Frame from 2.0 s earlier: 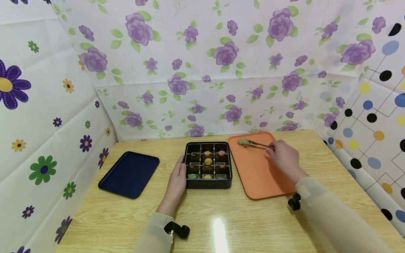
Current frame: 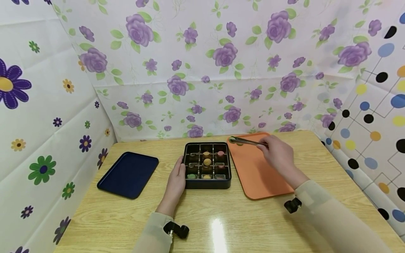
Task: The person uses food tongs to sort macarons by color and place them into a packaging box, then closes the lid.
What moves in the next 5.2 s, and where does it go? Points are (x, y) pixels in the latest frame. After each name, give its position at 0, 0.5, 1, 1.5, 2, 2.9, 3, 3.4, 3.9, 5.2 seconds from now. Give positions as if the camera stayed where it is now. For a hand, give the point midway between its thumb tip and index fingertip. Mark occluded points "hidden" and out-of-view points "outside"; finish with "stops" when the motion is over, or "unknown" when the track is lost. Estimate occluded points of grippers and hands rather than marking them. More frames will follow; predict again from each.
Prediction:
metal food tongs: (250, 142) (232, 146) (216, 152) (210, 156) (211, 154) (245, 143) (246, 143) (254, 141) (256, 142) (257, 145)
green macaron: (233, 139) (214, 145) (199, 152) (194, 156) (193, 165) stops
right hand: (254, 146) (237, 149) (222, 154) (216, 156) (220, 154) (247, 147) (250, 146) (257, 145) (259, 146) (259, 149)

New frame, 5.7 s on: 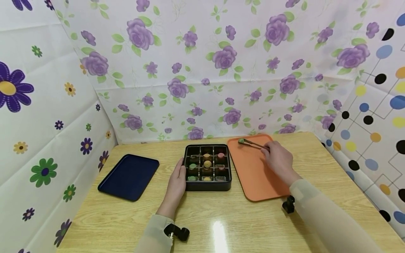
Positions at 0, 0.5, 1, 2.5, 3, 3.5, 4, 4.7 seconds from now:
metal food tongs: (256, 145) (240, 143) (220, 146) (223, 148) (250, 147) (278, 148) (300, 153) (309, 161)
green macaron: (241, 141) (224, 139) (205, 143) (194, 162) stops
right hand: (259, 149) (244, 148) (226, 149) (227, 151) (251, 153) (277, 154) (299, 157) (310, 168)

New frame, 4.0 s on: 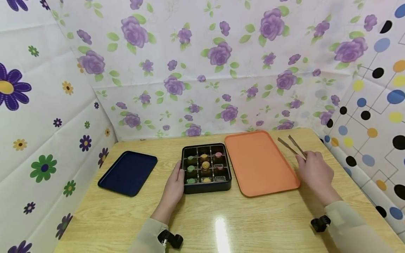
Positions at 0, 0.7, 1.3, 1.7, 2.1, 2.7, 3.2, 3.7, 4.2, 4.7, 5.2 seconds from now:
metal food tongs: (296, 149) (305, 158) (307, 159) (306, 158) (308, 164) stops
right hand: (295, 154) (307, 164) (307, 166) (297, 157) (268, 150) (229, 150) (206, 153) (185, 159) (167, 167) (149, 174) (142, 181)

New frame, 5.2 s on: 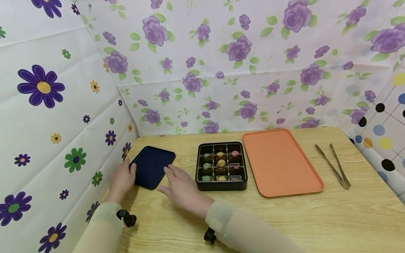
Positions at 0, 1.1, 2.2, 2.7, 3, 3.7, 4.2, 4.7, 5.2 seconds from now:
dark blue box lid: (151, 167) (158, 167) (165, 152) (194, 146) (204, 145) (208, 140) (207, 130) (211, 135) (216, 147)
left hand: (131, 160) (136, 166) (140, 157) (167, 147) (176, 147) (180, 143) (177, 133) (181, 134) (192, 143)
right hand: (161, 175) (166, 176) (176, 155) (214, 131) (226, 125) (229, 117) (231, 116) (234, 131) (236, 152)

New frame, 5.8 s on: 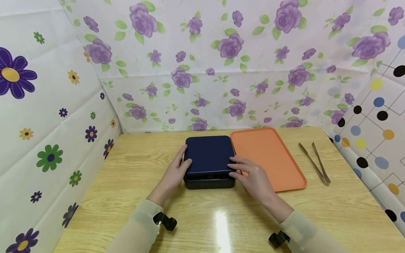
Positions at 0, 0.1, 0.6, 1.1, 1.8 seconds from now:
right hand: (226, 169) (225, 170) (226, 163) (227, 155) unknown

